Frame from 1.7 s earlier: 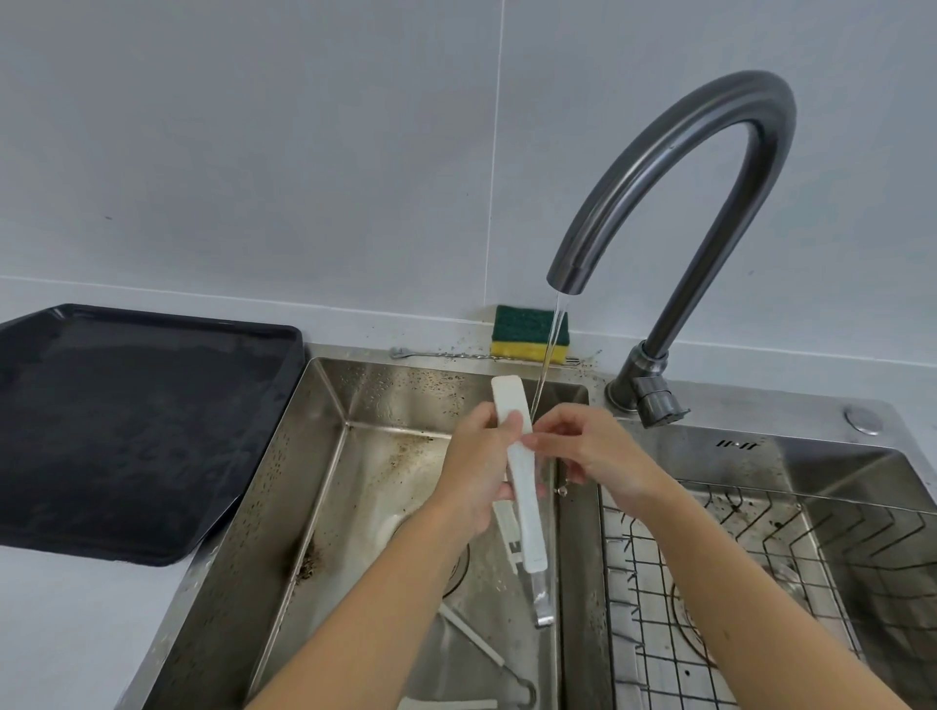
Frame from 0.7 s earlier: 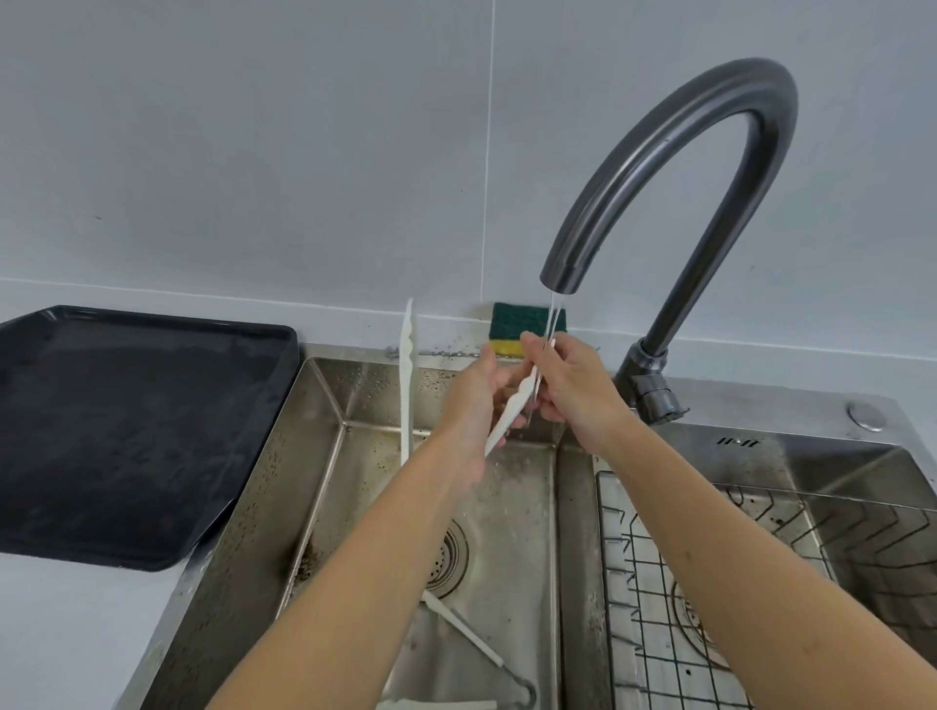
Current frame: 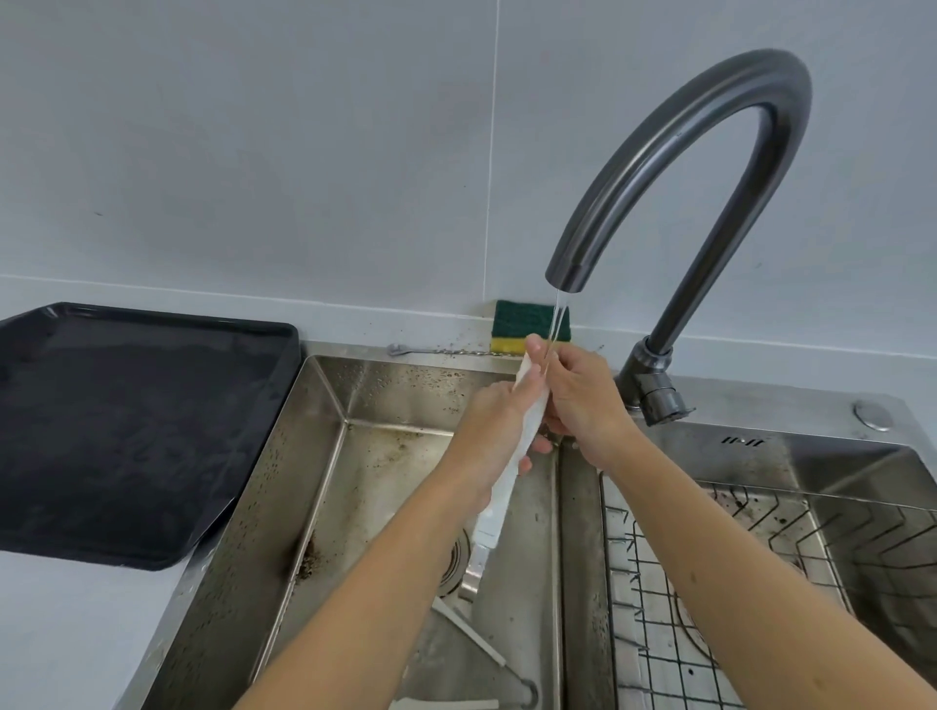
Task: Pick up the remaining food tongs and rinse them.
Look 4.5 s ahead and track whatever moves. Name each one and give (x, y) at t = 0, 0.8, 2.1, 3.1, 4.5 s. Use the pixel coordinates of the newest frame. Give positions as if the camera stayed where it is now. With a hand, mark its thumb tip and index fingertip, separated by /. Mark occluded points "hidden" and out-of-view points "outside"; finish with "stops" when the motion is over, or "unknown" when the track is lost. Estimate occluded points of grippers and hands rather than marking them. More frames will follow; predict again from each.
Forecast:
white food tongs: (502, 471) (534, 488) (469, 503) (503, 466) (558, 516)
left hand: (539, 360)/(559, 398) (547, 360)/(575, 397) (514, 410)/(549, 454) (511, 370)/(541, 381) (580, 385)/(609, 376)
right hand: (525, 336)/(524, 375) (535, 356)/(541, 356) (528, 406)/(520, 402) (567, 378)/(551, 378) (562, 447)/(561, 450)

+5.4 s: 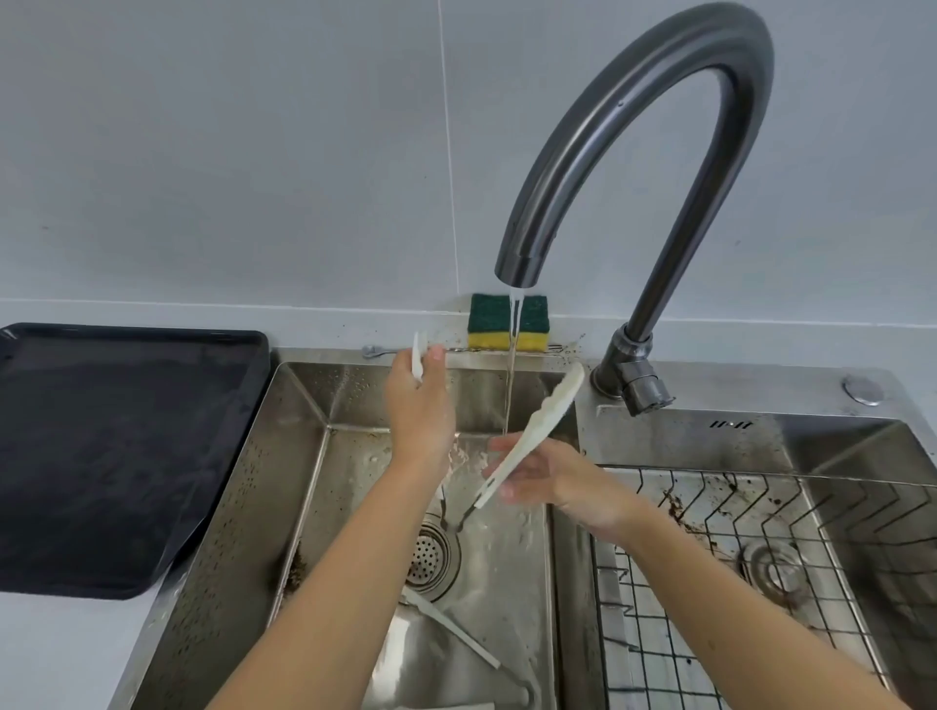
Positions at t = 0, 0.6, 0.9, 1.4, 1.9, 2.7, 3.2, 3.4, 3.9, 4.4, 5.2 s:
white food tongs: (480, 447) (470, 451) (476, 448) (491, 428) (477, 448) (477, 464) (468, 498) (441, 479) (447, 458) (474, 472) (485, 507)
left hand: (436, 340)/(448, 349) (415, 405)/(421, 410) (428, 433)/(431, 433) (439, 422)/(447, 427) (429, 422)/(430, 434) (482, 422)/(502, 422) (492, 452)/(516, 452) (481, 449)/(501, 439) (504, 455)/(513, 443) (475, 430)/(480, 403) (493, 428)/(521, 455)
right hand: (491, 498)/(481, 453) (486, 417)/(484, 433) (485, 410)/(480, 427) (502, 401)/(497, 403) (478, 453)/(472, 436) (531, 402)/(529, 432) (509, 394)/(489, 378) (496, 413)/(494, 391) (482, 417)/(510, 375) (491, 366)/(483, 373) (510, 369)/(537, 405)

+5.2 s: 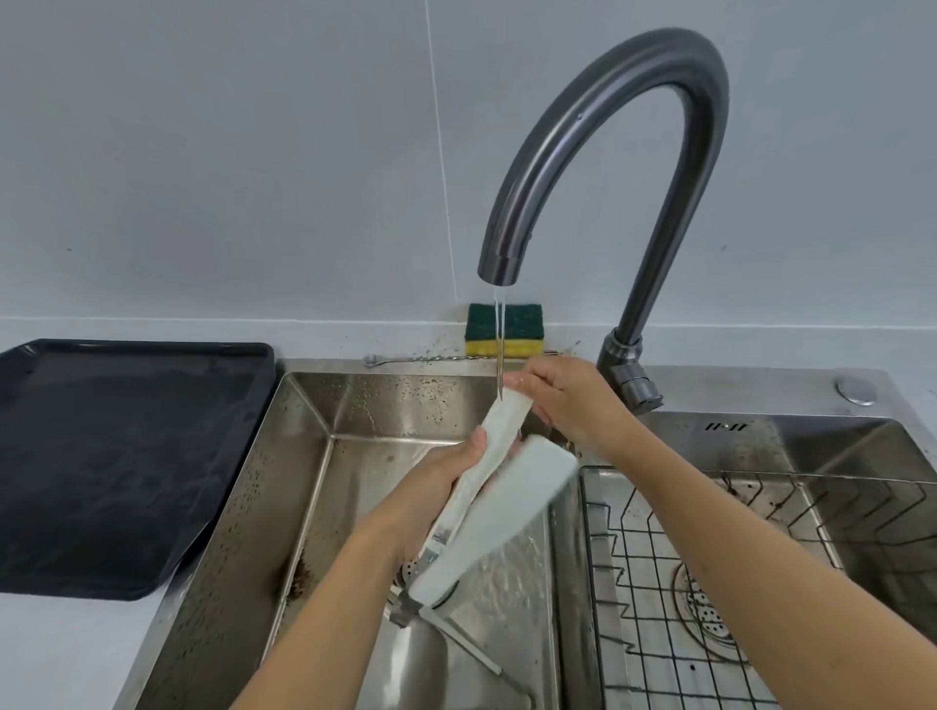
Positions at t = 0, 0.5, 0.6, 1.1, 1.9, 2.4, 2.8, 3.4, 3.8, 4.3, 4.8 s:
white food tongs: (480, 505) (481, 480) (473, 477) (450, 498) (476, 468) (476, 474) (438, 521) (415, 535) (419, 566) (442, 598) (445, 612)
white food tongs: (468, 656) (468, 656) (468, 656) (468, 656) (468, 656) (468, 656) (468, 656) (468, 656) (468, 656) (434, 696) (451, 705)
left hand: (487, 428)/(516, 456) (494, 406)/(527, 412) (489, 400)/(528, 413) (498, 429)/(519, 461) (510, 413)/(515, 435) (512, 406)/(522, 435) (444, 487)/(449, 496) (390, 538)/(398, 523) (379, 541)/(307, 528) (424, 664)/(448, 654) (435, 676)/(451, 672)
right hand: (502, 371)/(528, 405) (497, 347)/(512, 371) (498, 350)/(513, 372) (500, 376)/(509, 393) (490, 362)/(479, 369) (486, 380)/(501, 400) (477, 459)/(473, 469) (427, 548)/(437, 524) (460, 556)/(466, 555) (482, 599)/(469, 592) (482, 623)/(481, 599)

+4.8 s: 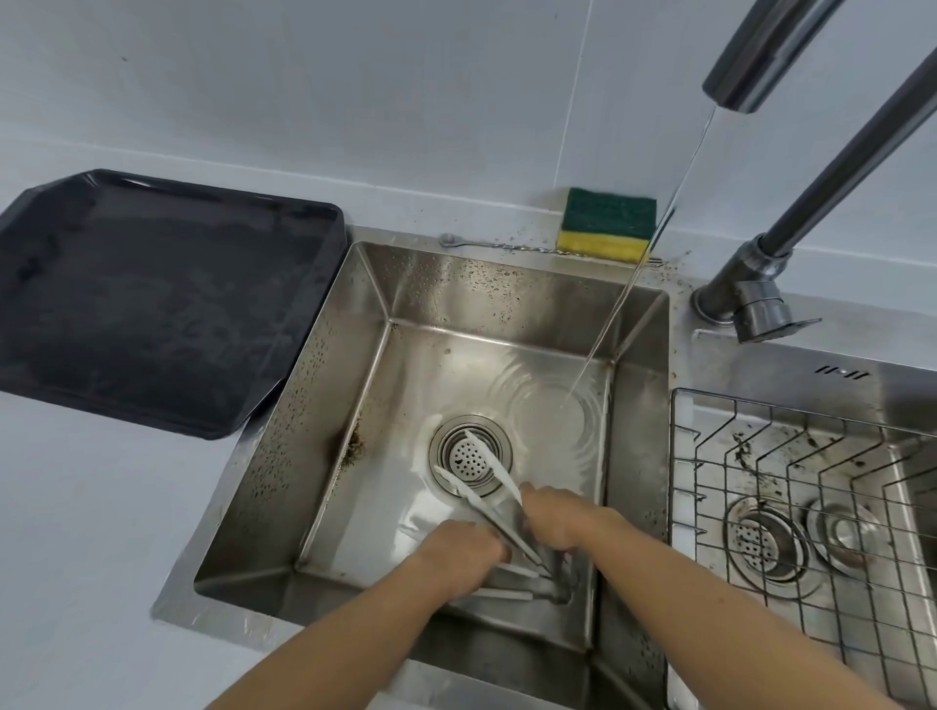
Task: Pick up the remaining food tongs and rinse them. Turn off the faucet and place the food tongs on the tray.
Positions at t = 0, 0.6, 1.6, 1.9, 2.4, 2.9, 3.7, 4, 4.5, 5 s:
white food tongs: (498, 502) (498, 508) (533, 538) (533, 538) (533, 538) (533, 538) (533, 538) (533, 538) (500, 505) (510, 464)
white food tongs: (490, 580) (492, 580) hidden hidden hidden (489, 559) (489, 559) (489, 559) (476, 571) (466, 492)
left hand: (479, 554)/(492, 553) (486, 564)/(487, 554) (783, 316)/(778, 308) (800, 315)/(808, 309) (787, 276)/(788, 293) (778, 269)/(782, 283) (424, 419)/(418, 432) (407, 486)/(388, 513) (429, 548)/(424, 554) (448, 458)/(434, 468)
right hand: (530, 518)/(528, 497) (532, 516)/(527, 501) (795, 285)/(787, 268) (805, 316)/(787, 313) (801, 281)/(782, 281) (803, 265)/(781, 279) (548, 368)/(547, 339) (509, 468)/(520, 444) (521, 535)/(515, 503) (502, 485)/(513, 465)

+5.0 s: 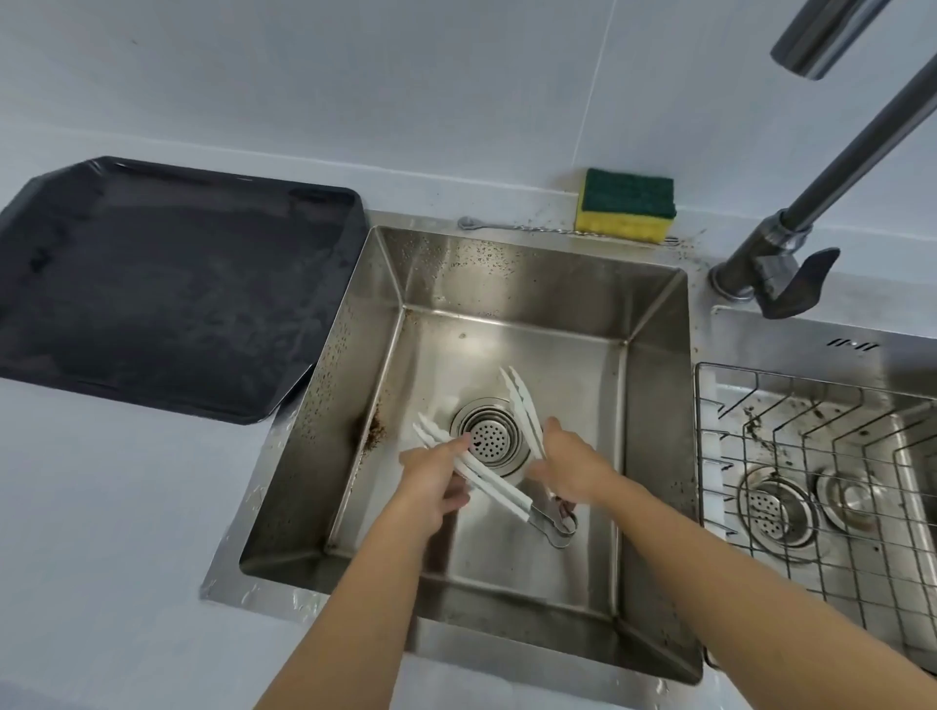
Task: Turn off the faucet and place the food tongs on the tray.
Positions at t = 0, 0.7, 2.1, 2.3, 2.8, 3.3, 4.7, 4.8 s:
white food tongs: (536, 442) (545, 385) (484, 349) (409, 316) (221, 276) (234, 274) (238, 290) (238, 290)
white food tongs: (483, 474) (476, 396) (402, 365) (349, 329) (237, 287) (247, 282) (194, 211) (137, 185)
left hand: (474, 439)/(457, 450) (495, 407)/(465, 378) (426, 371)/(411, 344) (357, 336)/(354, 311) (185, 279)/(195, 244) (202, 273)/(215, 244) (139, 194)/(141, 185) (80, 167)/(59, 153)
right hand: (528, 463)/(537, 444) (530, 415)/(535, 403) (470, 372)/(475, 369) (402, 332)/(405, 327) (224, 291)/(241, 288) (232, 294)/(255, 283) (145, 211)/(196, 193) (94, 193)/(139, 184)

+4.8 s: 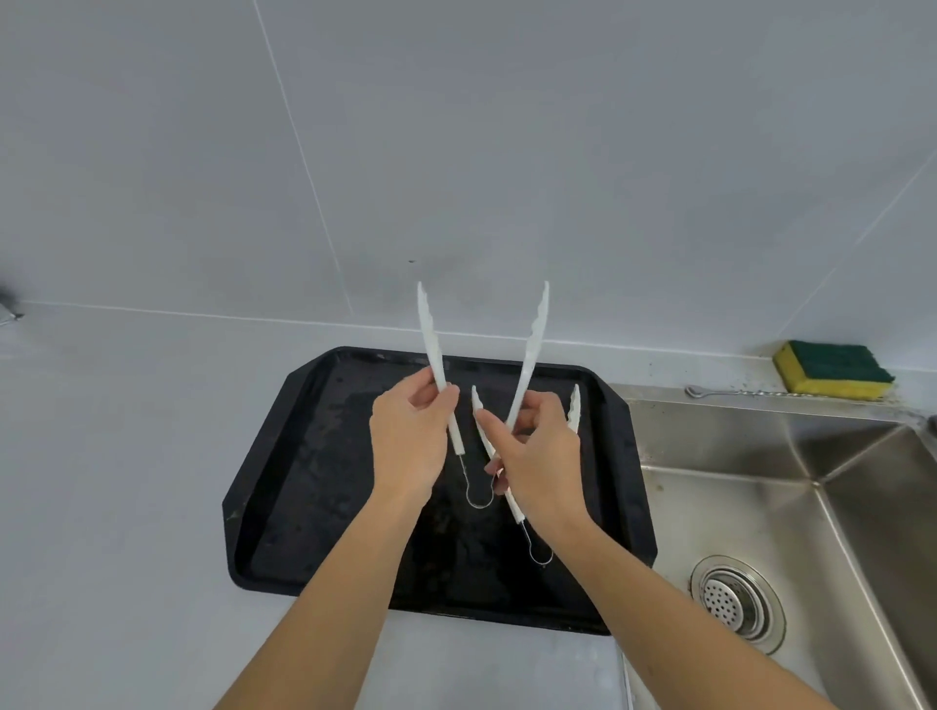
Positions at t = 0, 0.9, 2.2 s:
white food tongs: (482, 392) (388, 468) (387, 468)
left hand: (453, 384)/(459, 378) (361, 455)/(364, 473) (507, 478)/(493, 433)
right hand: (479, 409)/(505, 395) (392, 482)/(421, 463) (550, 476)/(561, 486)

